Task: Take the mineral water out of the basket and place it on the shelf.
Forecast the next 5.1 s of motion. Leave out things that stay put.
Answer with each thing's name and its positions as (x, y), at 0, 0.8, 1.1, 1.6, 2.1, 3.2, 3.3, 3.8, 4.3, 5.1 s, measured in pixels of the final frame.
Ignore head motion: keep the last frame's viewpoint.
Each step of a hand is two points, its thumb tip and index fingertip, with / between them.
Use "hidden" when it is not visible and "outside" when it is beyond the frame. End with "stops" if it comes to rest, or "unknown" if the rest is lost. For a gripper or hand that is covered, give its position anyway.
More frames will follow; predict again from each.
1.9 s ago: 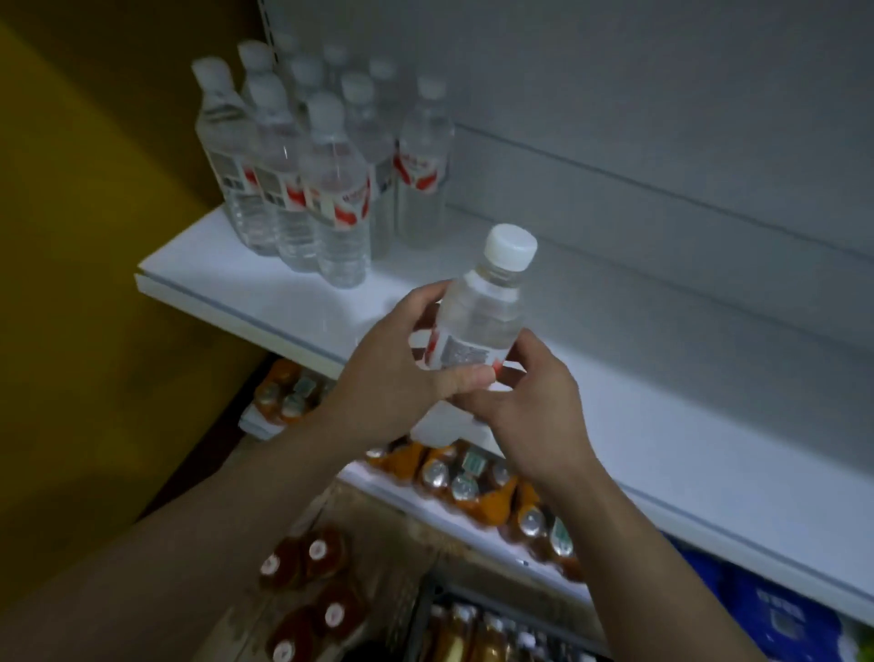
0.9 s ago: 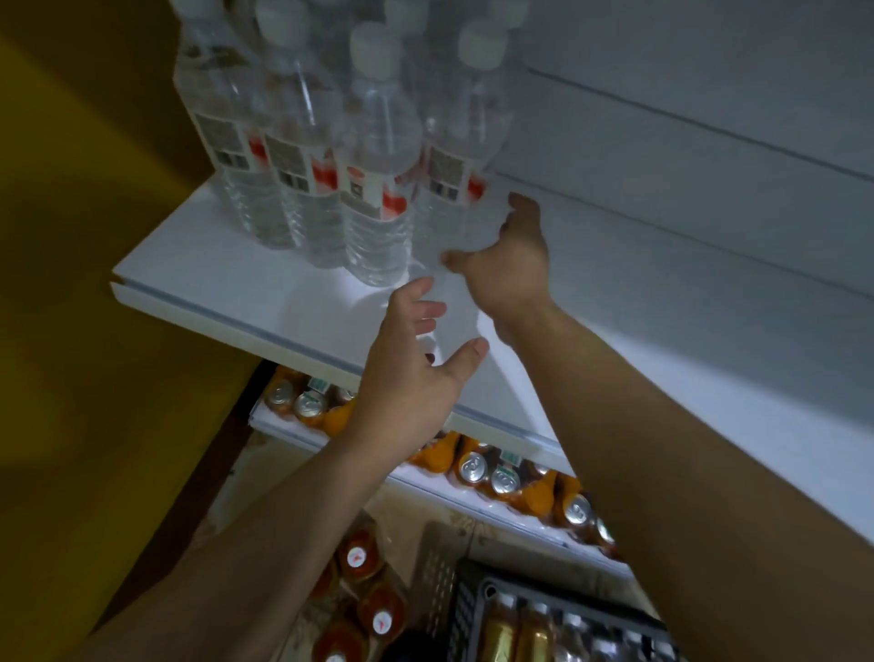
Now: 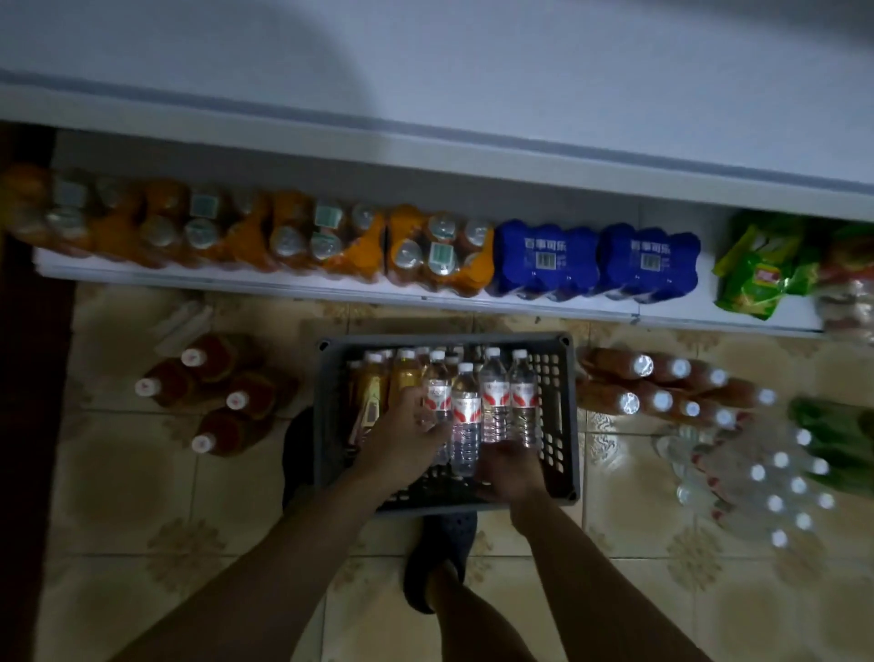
clear water bottle with red and white label: (466, 416) (466, 416) (460, 414) (477, 434) (589, 433) outside outside outside outside outside
left hand: (454, 418)/(434, 389) (452, 386)/(447, 370) (431, 366)/(427, 351) (481, 434)/(472, 415) (535, 458)/(500, 344) unknown
right hand: (479, 454)/(477, 457) (462, 377)/(458, 383) (454, 369)/(462, 366) (481, 421)/(485, 412) (558, 390)/(573, 386) outside outside outside (300, 256)/(304, 245) (430, 398)/(451, 392)

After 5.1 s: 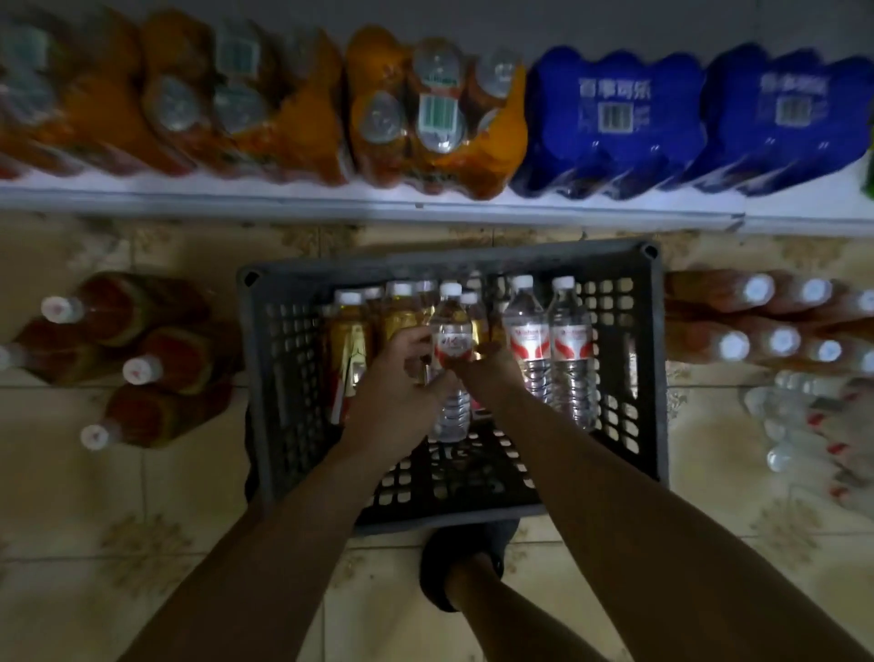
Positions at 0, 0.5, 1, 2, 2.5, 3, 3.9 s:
clear water bottle with red and white label: (452, 358) (459, 373) (278, 434) hidden hidden hidden hidden
left hand: (453, 367)/(434, 323) (437, 372)/(411, 328) (244, 571)/(274, 253) unknown
right hand: (436, 354)/(467, 343) (434, 356)/(463, 372) (256, 453)/(284, 337) unknown

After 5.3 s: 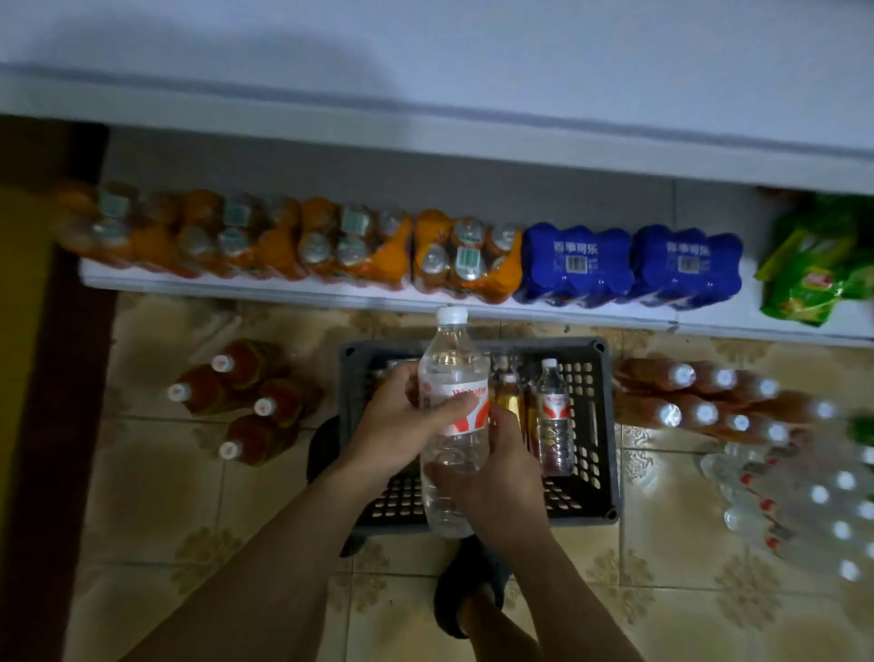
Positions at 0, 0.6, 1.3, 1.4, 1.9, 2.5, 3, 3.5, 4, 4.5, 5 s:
clear water bottle with red and white label: (453, 416) (173, 151) outside outside outside outside stops
clear water bottle with red and white label: (553, 415) (553, 415) (553, 415) (553, 415) (553, 415) (553, 415) (566, 408) (545, 403) (530, 419) (509, 413) (191, 60)
left hand: (475, 396)/(449, 369) (91, 3)/(161, 17) outside outside outside (392, 226)/(375, 150) (543, 429)/(524, 391) (533, 437)/(513, 412) (510, 433)/(493, 408) (542, 396)/(510, 361) (227, 44)/outside
right hand: (429, 467)/(468, 406) (150, 203)/(196, 142) outside outside outside (489, 249)/(485, 259) (542, 441)/(547, 434) (527, 432)/(562, 419) (517, 434)/(523, 430) (488, 462)/(487, 413) (185, 189)/(227, 71)

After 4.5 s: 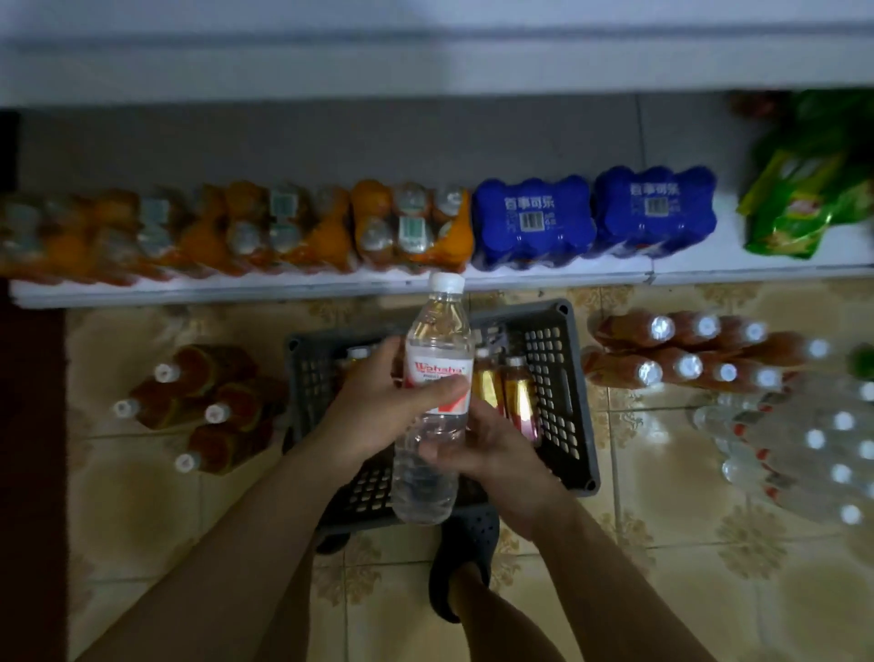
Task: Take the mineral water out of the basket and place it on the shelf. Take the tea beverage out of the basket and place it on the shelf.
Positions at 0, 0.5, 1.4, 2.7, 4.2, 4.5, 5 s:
clear water bottle with red and white label: (434, 399) outside outside outside stops
amber tea bottle with gold and red label: (402, 388) (402, 388) (402, 388) (402, 388) (393, 404) (342, 469) hidden
left hand: (464, 376)/(435, 339) outside outside outside (355, 429)/(336, 410) (312, 446)/(287, 410) unknown
right hand: (415, 456)/(418, 400) outside outside (54, 196)/(74, 174) (384, 427)/(399, 420) (341, 523)/(357, 476) unknown

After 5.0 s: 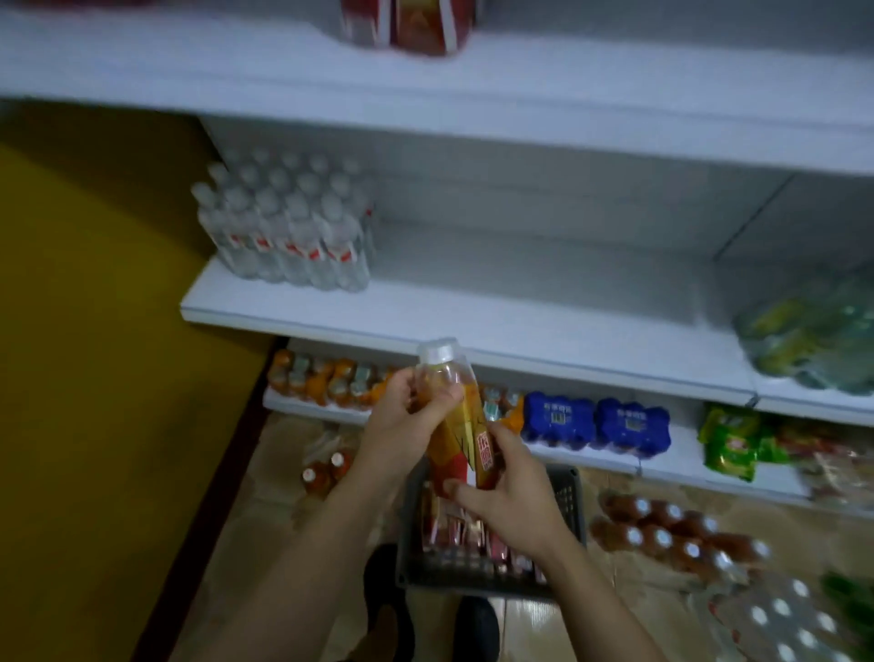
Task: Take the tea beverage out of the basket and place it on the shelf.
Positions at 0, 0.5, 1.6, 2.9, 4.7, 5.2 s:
amber tea bottle with gold and red label: (456, 423) (462, 360) outside outside outside outside
left hand: (461, 385)/(445, 369) (472, 282)/(420, 231) outside outside unknown
right hand: (440, 487)/(462, 423) (431, 435)/(475, 342) outside outside unknown

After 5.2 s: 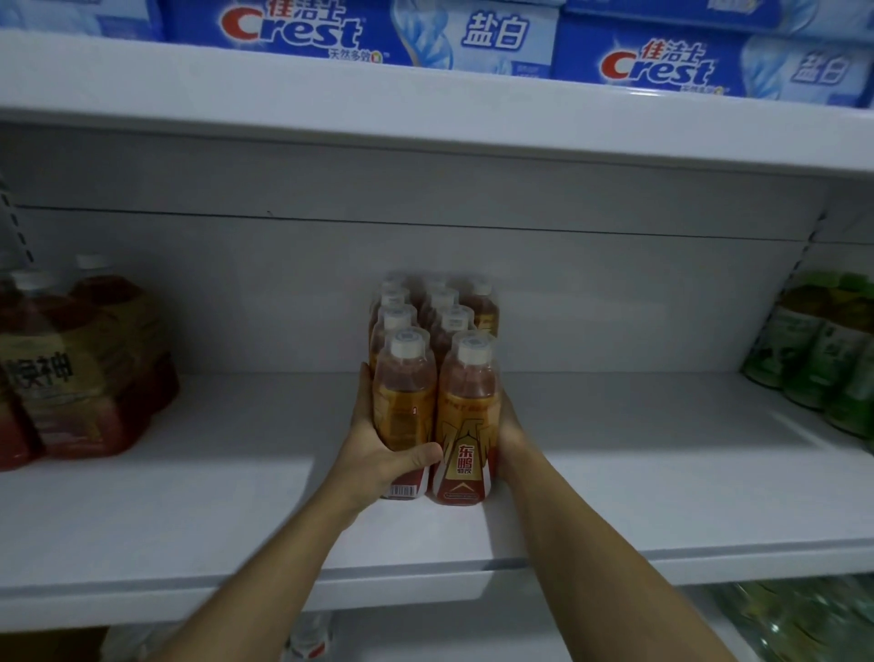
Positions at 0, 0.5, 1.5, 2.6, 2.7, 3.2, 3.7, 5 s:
left hand: (452, 456)/(388, 366) (451, 461)/(400, 385) outside/(602, 624) outside outside outside outside outside/(608, 639)
right hand: (485, 365)/(444, 384) (489, 373)/(442, 398) outside/(680, 615) outside outside outside outside outside

